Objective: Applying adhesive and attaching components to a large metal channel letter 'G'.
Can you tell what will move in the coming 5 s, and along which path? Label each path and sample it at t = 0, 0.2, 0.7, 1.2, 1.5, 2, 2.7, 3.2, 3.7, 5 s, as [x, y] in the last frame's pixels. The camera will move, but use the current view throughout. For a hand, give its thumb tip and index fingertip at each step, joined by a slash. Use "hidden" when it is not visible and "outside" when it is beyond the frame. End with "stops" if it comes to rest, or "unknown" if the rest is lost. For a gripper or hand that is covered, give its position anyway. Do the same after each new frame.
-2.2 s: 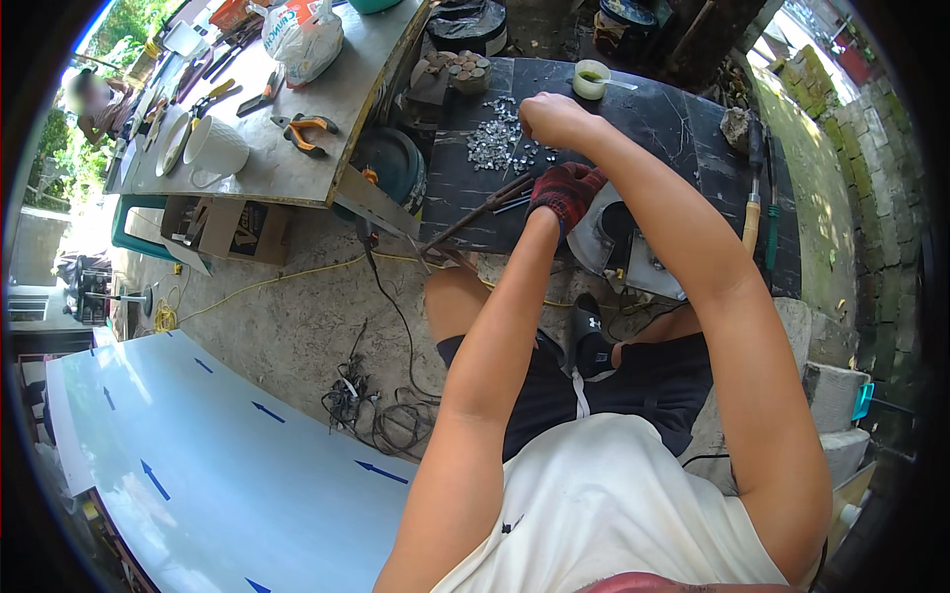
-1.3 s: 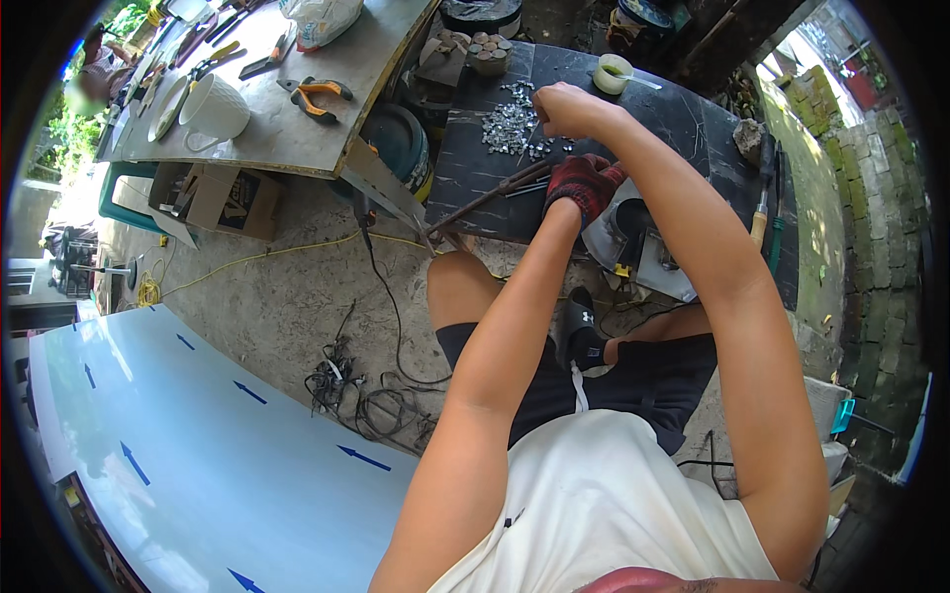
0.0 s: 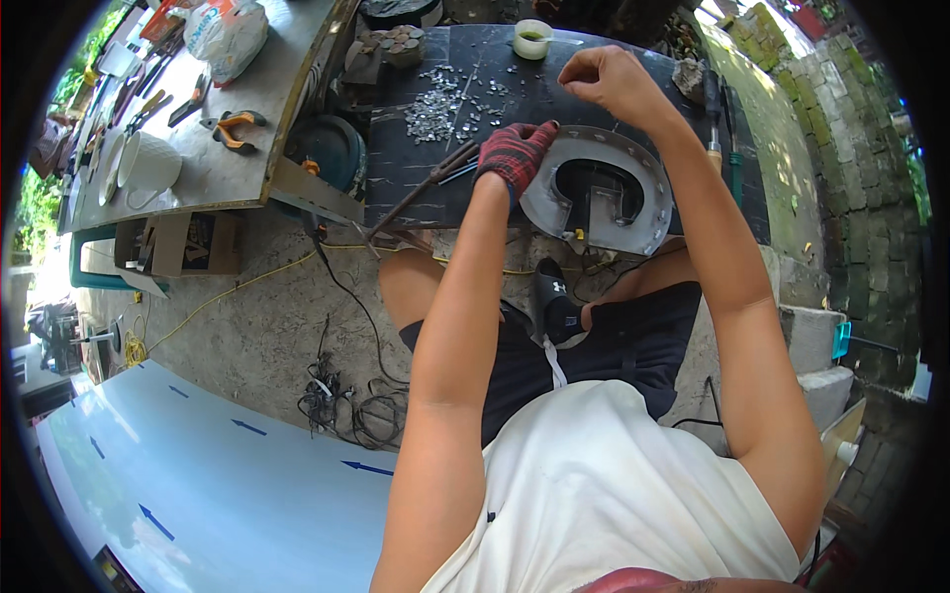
small solder piece: [561, 83] [574, 139] [562, 150] [565, 148] [563, 148] [559, 148] [549, 148] hidden hidden hidden
right hand: [568, 87]/[563, 81] [582, 142]/[577, 135] [572, 152]/[567, 147] [578, 152]/[573, 146] [575, 156]/[573, 147] [570, 154]/[565, 145] [556, 150]/[549, 140] [559, 146]/[552, 134] [672, 134]/[671, 126] [703, 172]/[717, 170]

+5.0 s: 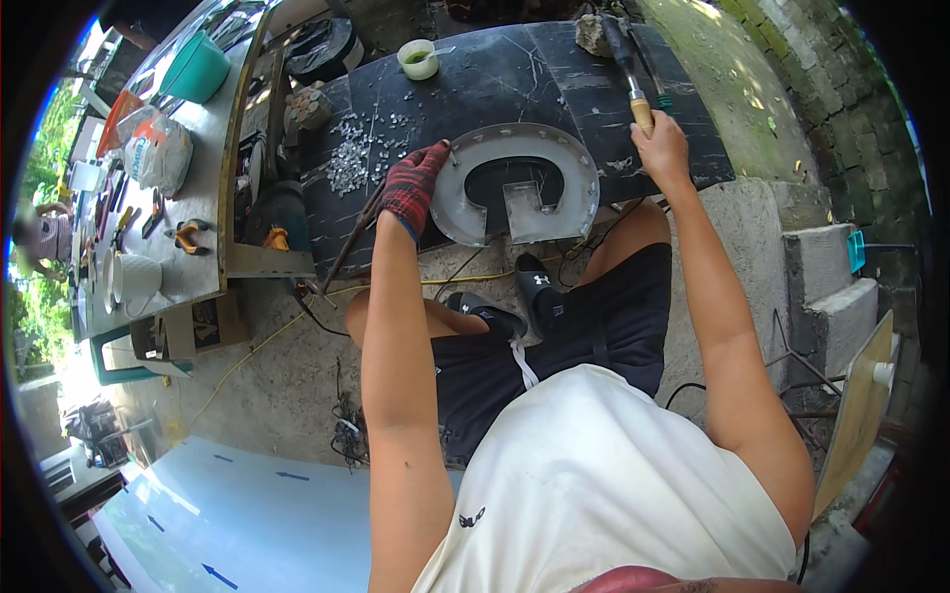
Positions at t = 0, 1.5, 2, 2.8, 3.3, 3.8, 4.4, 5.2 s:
soldering iron with wooden handle: [632, 82] [546, 155] [542, 155] [539, 155] stops
right hand: [634, 125]/[650, 117] [624, 173]/[599, 144] [620, 174]/[595, 144] [614, 173]/[589, 143] [610, 173]/[587, 143] [606, 172]/[584, 144] [608, 162]/[589, 141] [606, 160]/[584, 137]

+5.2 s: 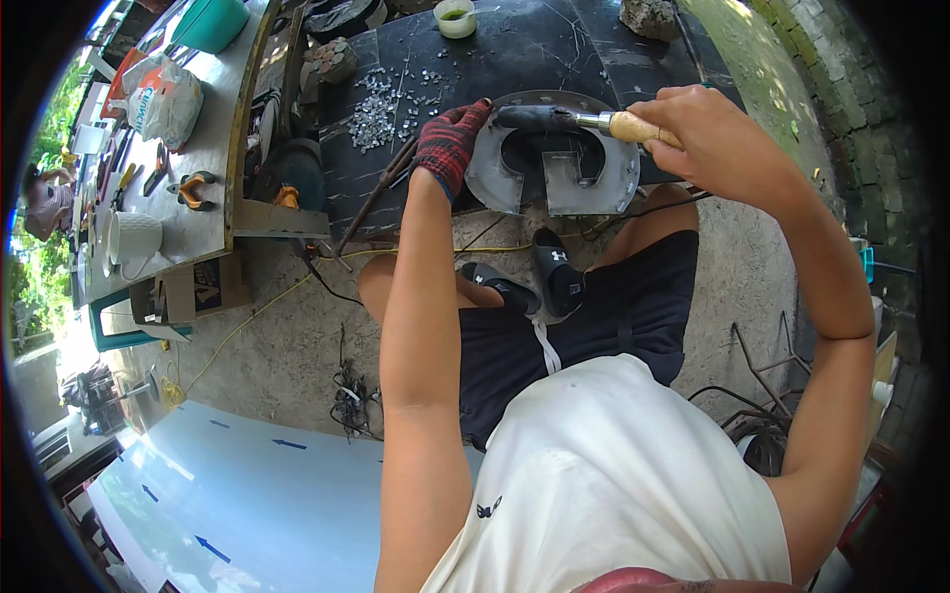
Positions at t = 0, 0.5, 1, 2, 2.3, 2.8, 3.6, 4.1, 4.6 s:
soldering iron with wooden handle: [585, 119] [587, 118] [589, 120] [589, 118] [587, 118] [585, 117] [584, 118] [636, 67] [692, 64]
right hand: [661, 139]/[638, 112] [662, 135]/[644, 117] [662, 144]/[645, 119] [663, 134]/[649, 116] [660, 135]/[647, 120] [662, 138]/[640, 113] [663, 134]/[638, 109] [709, 109]/[695, 76] [702, 105]/[710, 88]

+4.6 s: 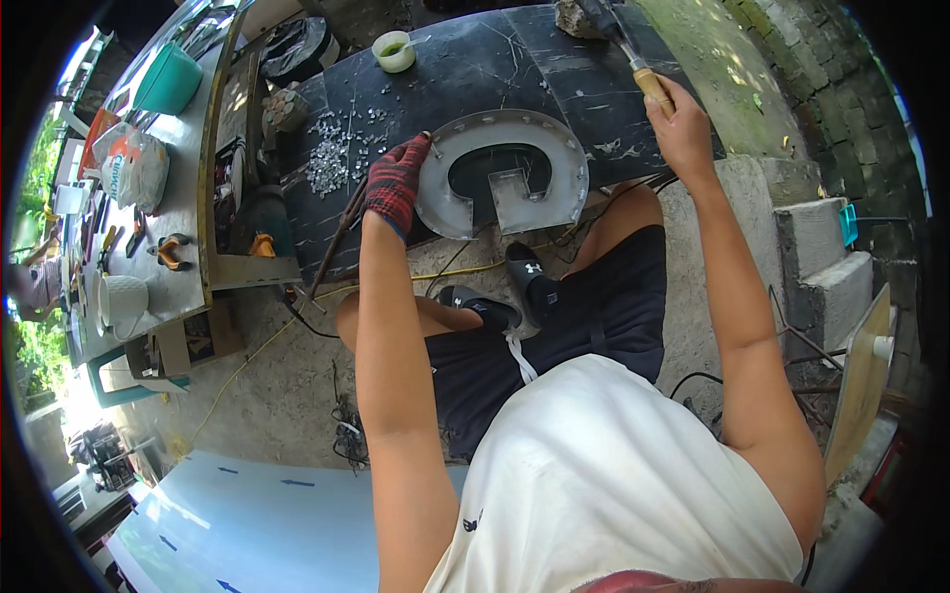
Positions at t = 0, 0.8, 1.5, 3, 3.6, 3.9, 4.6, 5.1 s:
metal channel letter G: [502, 173] [502, 173] [502, 173] [511, 170] [515, 182] [520, 198] [512, 200] [511, 186]
left hand: [429, 134]/[422, 144] [430, 133]/[425, 143] [426, 134]/[422, 144] [480, 229]/[435, 210] [476, 249]/[433, 221] [464, 261]/[421, 226] [429, 159]/[442, 128] [436, 146]/[438, 119]
right hand: [648, 96]/[655, 77] [627, 103]/[639, 89] [602, 133]/[606, 102] [597, 150]/[589, 127] [612, 162]/[603, 131] [626, 191]/[625, 158] [576, 256]/[569, 252] [573, 241]/[566, 245]

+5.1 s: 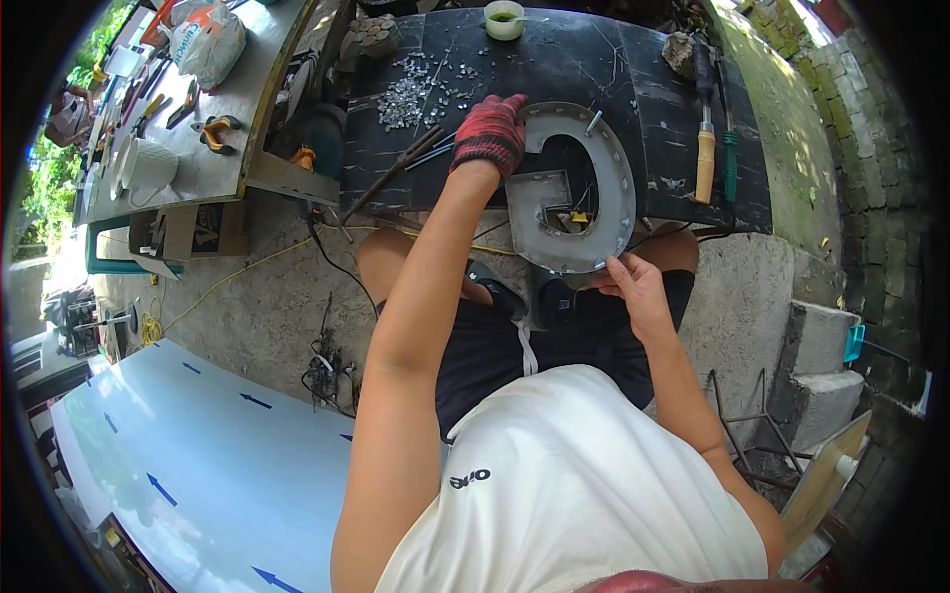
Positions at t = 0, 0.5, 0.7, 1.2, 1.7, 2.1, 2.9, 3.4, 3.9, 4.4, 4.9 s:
small solder piece: hidden hidden hidden hidden hidden [455, 93] [542, 106] [603, 140] [606, 146] [597, 147] [590, 138]
left hand: [512, 124]/[523, 100] [419, 238]/[419, 221] [428, 237]/[427, 221] [430, 232]/[428, 219] [431, 228]/[431, 216] [431, 226]/[429, 215] [420, 231]/[422, 221] stops
right hand: [610, 259]/[601, 260] [640, 152]/[639, 146] [513, 104]/[517, 98] [467, 87]/[468, 84] [464, 93]/[468, 86] [461, 93]/[463, 86] [547, 110]/[548, 102] [611, 148]/[611, 142] [613, 154]/[614, 147] [603, 154]/[605, 147] [595, 143]/[601, 138]

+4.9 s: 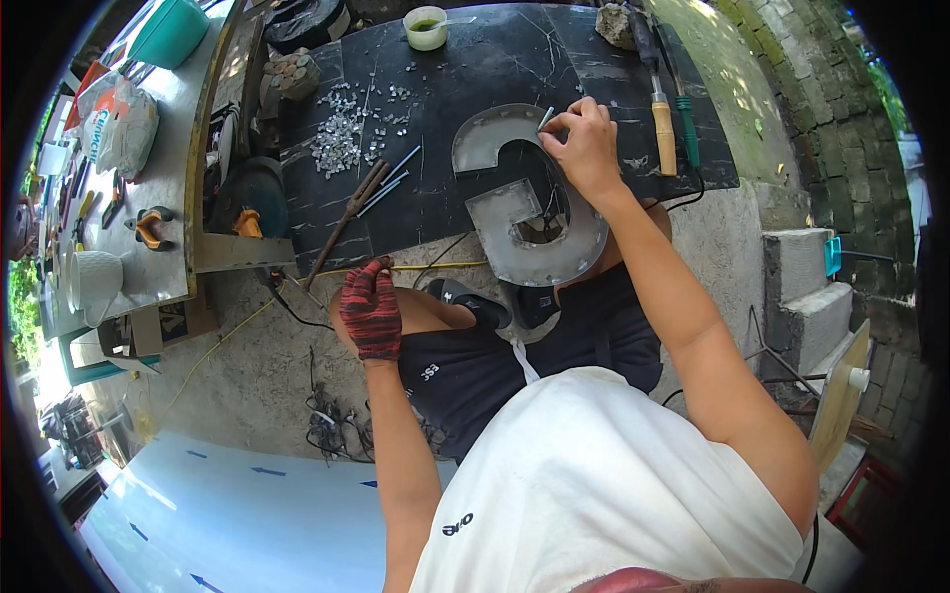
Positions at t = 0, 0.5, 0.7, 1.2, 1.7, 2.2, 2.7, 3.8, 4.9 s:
metal channel letter G: [530, 194] [530, 194] [530, 194] [530, 194] [530, 194] [540, 193] [547, 205] stops
soldering iron with wooden handle: [658, 89] [658, 89] [658, 89] [658, 89] [654, 85] [697, 96] [676, 186] [642, 174] [634, 174]
left hand: [382, 273]/[383, 262] [382, 272]/[383, 262] [381, 273]/[383, 262] [380, 273]/[382, 262] [456, 255]/[456, 252] [506, 253]/[514, 249] [533, 266]/[538, 264] [549, 266]/[549, 265] [544, 264]/[542, 257]
right hand: [546, 137]/[551, 131] [547, 136]/[553, 129] [544, 134]/[554, 130] [605, 112]/[614, 107] [647, 122]/[667, 115] [712, 139]/[717, 123] [732, 235]/[727, 187] [701, 214]/[689, 168] [699, 214]/[690, 171]

